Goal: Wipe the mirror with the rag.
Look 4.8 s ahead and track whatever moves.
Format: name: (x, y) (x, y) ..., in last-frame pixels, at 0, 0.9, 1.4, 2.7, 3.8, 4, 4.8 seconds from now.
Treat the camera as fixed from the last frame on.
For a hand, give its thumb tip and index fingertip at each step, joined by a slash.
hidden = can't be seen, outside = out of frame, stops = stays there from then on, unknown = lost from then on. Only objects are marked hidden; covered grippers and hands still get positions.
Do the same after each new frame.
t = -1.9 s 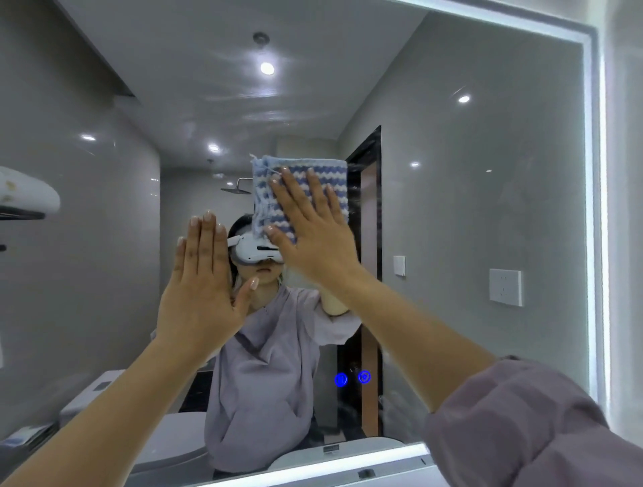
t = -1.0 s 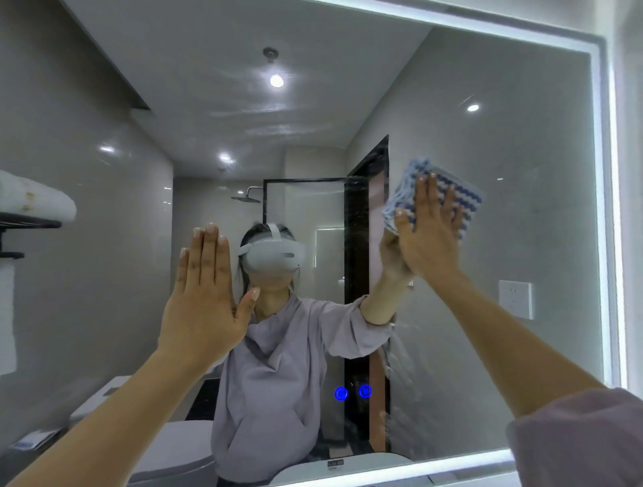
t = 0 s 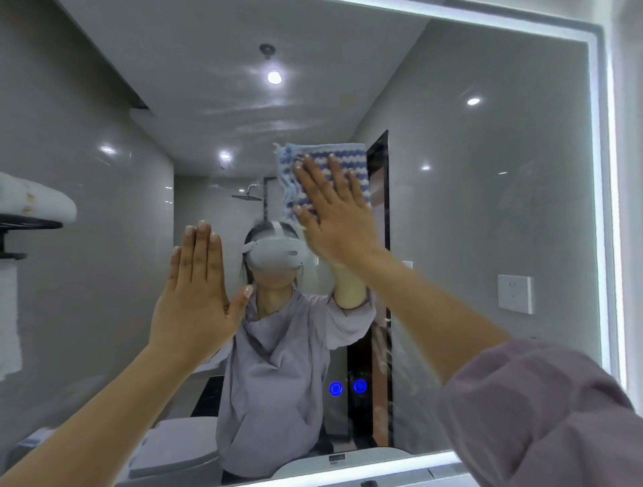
blue and white zigzag rag: (323, 184) (421, 188) (312, 276) (443, 297) (433, 324) (448, 326) (425, 379)
left hand: (250, 286)/(209, 233) (249, 284)/(208, 232) (252, 286)/(210, 233) (247, 285)/(209, 232) (269, 313)/(230, 263) (290, 348)/(252, 301) (303, 386)/(259, 343)
right hand: (299, 206)/(304, 163) (393, 194)/(414, 164) (277, 297)/(293, 253) (414, 309)/(441, 284) (412, 348)/(415, 308) (425, 349)/(427, 310) (396, 402)/(405, 361)

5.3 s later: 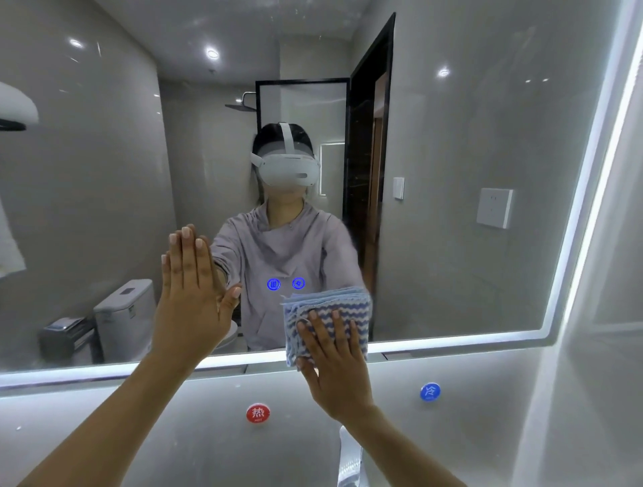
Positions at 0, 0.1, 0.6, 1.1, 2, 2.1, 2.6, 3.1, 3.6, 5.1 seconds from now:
blue and white zigzag rag: (325, 324) (327, 326) (391, 315) (486, 306) (327, 327) (325, 328) (397, 315) (429, 314) (427, 313) (511, 304)
left hand: (240, 282)/(196, 239) (239, 285)/(196, 239) (238, 282)/(192, 239) (241, 281)/(193, 240) (236, 283)/(194, 240) (236, 283)/(194, 239) (236, 279)/(195, 238) (245, 287)/(201, 243) (364, 323)/(336, 276) (365, 247)/(329, 208)
right hand: (303, 355)/(305, 317) (304, 353)/(306, 316) (373, 342)/(371, 307) (460, 323)/(470, 290) (302, 357)/(309, 317) (301, 358)/(306, 319) (375, 341)/(378, 305) (401, 337)/(412, 300) (406, 339)/(411, 306) (488, 325)/(498, 289)

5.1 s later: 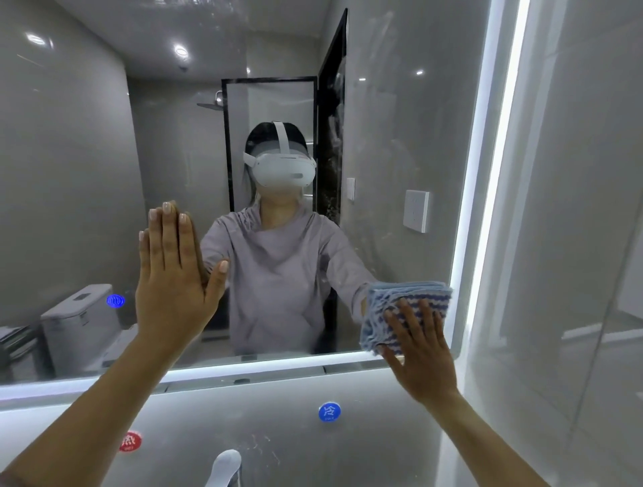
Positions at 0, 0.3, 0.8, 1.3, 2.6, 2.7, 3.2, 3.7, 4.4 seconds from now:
blue and white zigzag rag: (405, 316) (439, 307) (387, 286) (282, 283) (447, 221) (434, 220) (297, 214) (287, 213) (459, 197)
right hand: (382, 339)/(392, 300) (412, 326)/(431, 289) (344, 307)/(374, 266) (251, 310)/(256, 266) (407, 237)/(433, 202) (392, 234)/(420, 200) (258, 240)/(269, 190) (262, 245)/(264, 201) (425, 216)/(447, 179)

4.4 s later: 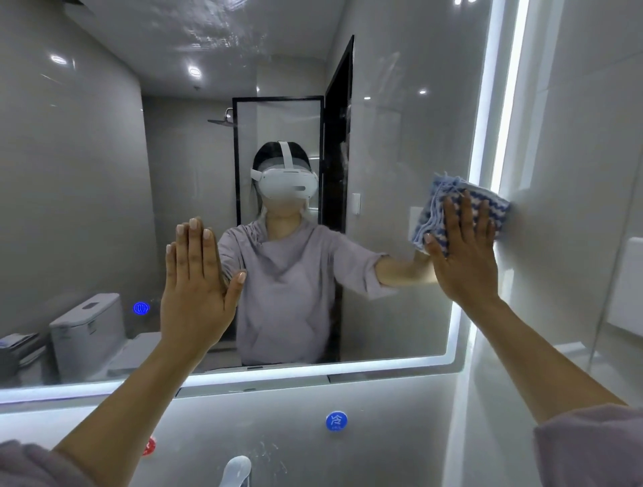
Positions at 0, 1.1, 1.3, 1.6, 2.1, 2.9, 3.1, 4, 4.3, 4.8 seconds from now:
blue and white zigzag rag: (460, 216) (275, 175) (293, 169) (391, 147) (456, 140) (250, 114) (274, 103) (453, 92) (434, 89) (268, 31)
left hand: (243, 270)/(202, 231) (244, 269)/(204, 232) (244, 270)/(204, 232) (242, 269)/(204, 232) (242, 267)/(205, 232) (242, 269)/(206, 233) (241, 272)/(206, 232) (226, 253)/(194, 210) (211, 218)/(156, 167) (210, 218)/(160, 173)
right hand: (429, 233)/(450, 199) (251, 215)/(245, 168) (273, 209)/(266, 163) (360, 174)/(371, 130) (419, 156)/(443, 118) (216, 152)/(216, 95) (246, 146)/(243, 92) (412, 109)/(441, 66) (388, 96)/(424, 55) (219, 44)/outside

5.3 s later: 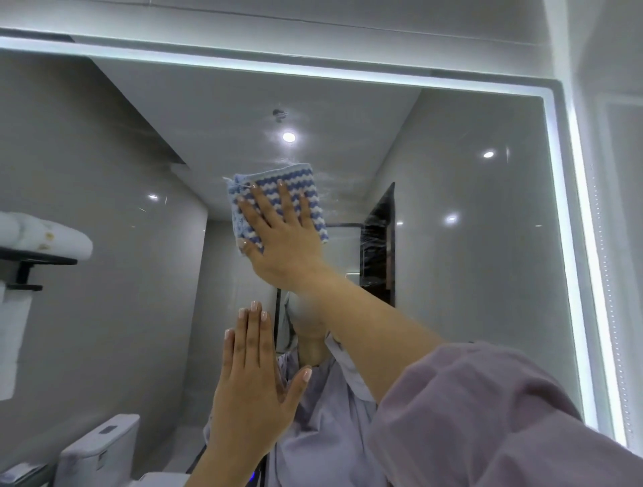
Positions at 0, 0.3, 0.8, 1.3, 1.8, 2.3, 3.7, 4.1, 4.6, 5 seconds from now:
blue and white zigzag rag: (276, 208) (306, 196) (408, 167) (309, 200) (253, 220) (329, 197) (266, 216) (287, 215) (427, 216) (417, 218)
right hand: (244, 238)/(244, 194) (284, 218)/(275, 182) (378, 177)/(387, 144) (280, 215)/(285, 175) (230, 246)/(218, 208) (307, 220)/(303, 182) (241, 246)/(237, 202) (265, 242)/(260, 203) (402, 235)/(405, 197) (383, 235)/(394, 198)

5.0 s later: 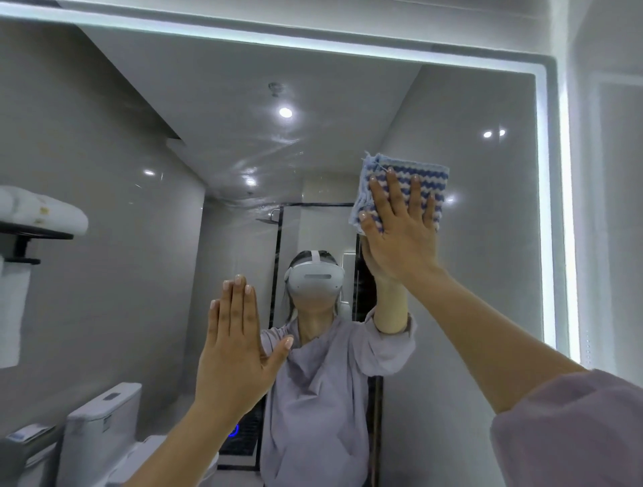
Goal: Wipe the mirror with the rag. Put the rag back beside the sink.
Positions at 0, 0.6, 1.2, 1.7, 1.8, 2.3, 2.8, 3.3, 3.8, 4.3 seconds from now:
blue and white zigzag rag: (400, 195) (294, 189) (276, 191) (365, 192) (373, 195) (379, 227) (405, 317) outside outside hidden
left hand: (287, 336)/(246, 287) (286, 334)/(244, 286) (291, 334)/(245, 287) (290, 337)/(245, 287) (291, 337)/(244, 286) (272, 358)/(226, 305) (294, 477)/(263, 405) outside outside outside
right hand: (366, 212)/(378, 175) (261, 215)/(266, 172) (246, 219)/(247, 177) (337, 218)/(341, 177) (345, 220)/(350, 179) (354, 249)/(355, 207) (390, 343)/(380, 300) outside outside outside

